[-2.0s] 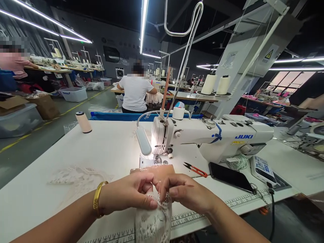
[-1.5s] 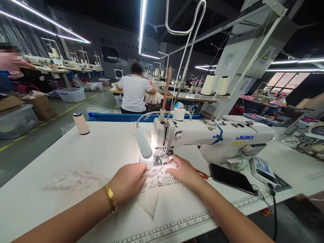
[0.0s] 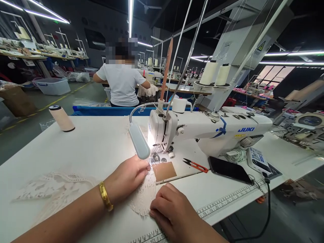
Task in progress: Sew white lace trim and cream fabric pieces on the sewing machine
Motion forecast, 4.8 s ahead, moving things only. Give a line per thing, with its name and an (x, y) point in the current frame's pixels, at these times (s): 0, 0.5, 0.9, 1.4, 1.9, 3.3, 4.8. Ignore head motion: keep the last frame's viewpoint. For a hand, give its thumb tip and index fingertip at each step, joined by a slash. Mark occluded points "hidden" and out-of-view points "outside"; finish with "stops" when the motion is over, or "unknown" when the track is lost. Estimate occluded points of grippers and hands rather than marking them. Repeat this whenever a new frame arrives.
white lace fabric piece: (145, 191) (145, 199) (144, 200) (145, 199) (146, 202) (150, 196) (150, 173)
left hand: (147, 168)/(146, 176) (140, 172)/(143, 173) (137, 174)/(144, 175) (135, 176)/(147, 174) (141, 176)/(140, 185) (150, 179)/(149, 180) (147, 176)/(145, 185)
right hand: (154, 209)/(154, 215) (155, 216)/(158, 223) (156, 217)/(158, 223) (157, 219)/(161, 222) (158, 221)/(160, 225) (160, 187)/(158, 190) (162, 176)/(155, 180)

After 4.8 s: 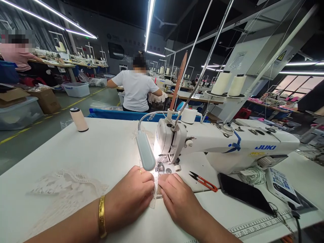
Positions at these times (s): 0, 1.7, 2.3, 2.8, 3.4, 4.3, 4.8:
white lace fabric piece: (153, 184) (155, 183) (156, 178) (155, 177) (156, 177) (139, 161) (136, 155)
right hand: (166, 188)/(158, 192) (167, 194)/(161, 200) (169, 195)/(159, 198) (166, 195)/(158, 199) (168, 192)/(161, 199) (167, 184)/(156, 181) (170, 179)/(163, 169)

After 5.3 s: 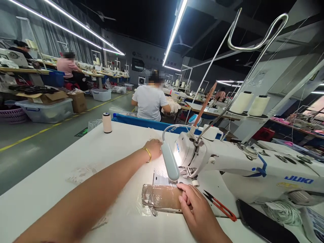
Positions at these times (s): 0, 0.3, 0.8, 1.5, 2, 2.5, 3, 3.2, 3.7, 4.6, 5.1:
white lace fabric piece: (161, 144) (152, 147) (152, 147) (152, 147) hidden hidden hidden hidden hidden hidden hidden
white lace fabric piece: (87, 177) (87, 177) (102, 190) (145, 237) (174, 209) (165, 218) (159, 218) (158, 219) (159, 215) (157, 217) (158, 218)
left hand: (166, 149)/(165, 145) (149, 148)/(151, 143) (98, 207)/(100, 212) (136, 223)/(134, 219) (164, 228)/(170, 223) (177, 196)/(169, 196) (167, 191)/(168, 196) (164, 194)/(167, 200) (169, 191)/(168, 199) (160, 185)/(164, 182) (159, 186)/(164, 185)
right hand: (183, 195)/(176, 187) (181, 200)/(176, 191) (178, 208)/(173, 202) (151, 239)/(147, 209) (187, 197)/(183, 192) (190, 213)/(184, 204) outside outside (176, 241)/outside (173, 201)/(170, 198) (173, 201)/(167, 193)

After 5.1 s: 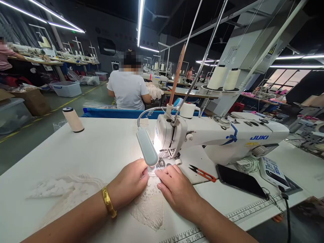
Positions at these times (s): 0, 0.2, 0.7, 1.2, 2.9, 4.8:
white lace fabric piece: (151, 201) (151, 201) (153, 202) (155, 202) (156, 183) (158, 179)
left hand: (145, 174)/(151, 172) (144, 175)/(151, 175) (146, 177)/(144, 187) (151, 179)/(151, 189) (152, 176)/(151, 185) (153, 180)/(152, 190)
right hand: (162, 184)/(155, 178) (162, 183)/(156, 180) (166, 182)/(161, 183) (173, 192)/(161, 194) (171, 184)/(163, 188) (171, 189)/(160, 193)

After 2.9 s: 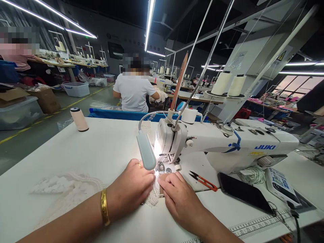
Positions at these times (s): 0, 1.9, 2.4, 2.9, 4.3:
white lace fabric piece: (154, 188) (156, 183) (156, 181) (156, 179) (157, 178)

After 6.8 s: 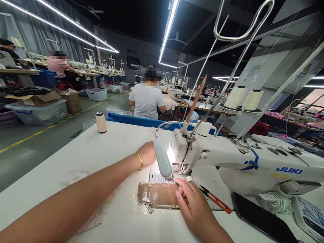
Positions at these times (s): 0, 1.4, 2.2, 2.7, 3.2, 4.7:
white lace fabric piece: (151, 143) (157, 143) stops
white lace fabric piece: (78, 179) (93, 201) (160, 206) (170, 204) (176, 198) (158, 215)
left hand: (159, 154)/(159, 153) (99, 203)/(99, 209) (141, 211)/(128, 204) (152, 218)/(149, 203) (162, 209)/(161, 213) (160, 188)/(166, 195)
right hand: (181, 190)/(174, 180) (157, 222)/(152, 222) (192, 203)/(187, 193) (195, 190)/(192, 179) (193, 182)/(189, 172) outside

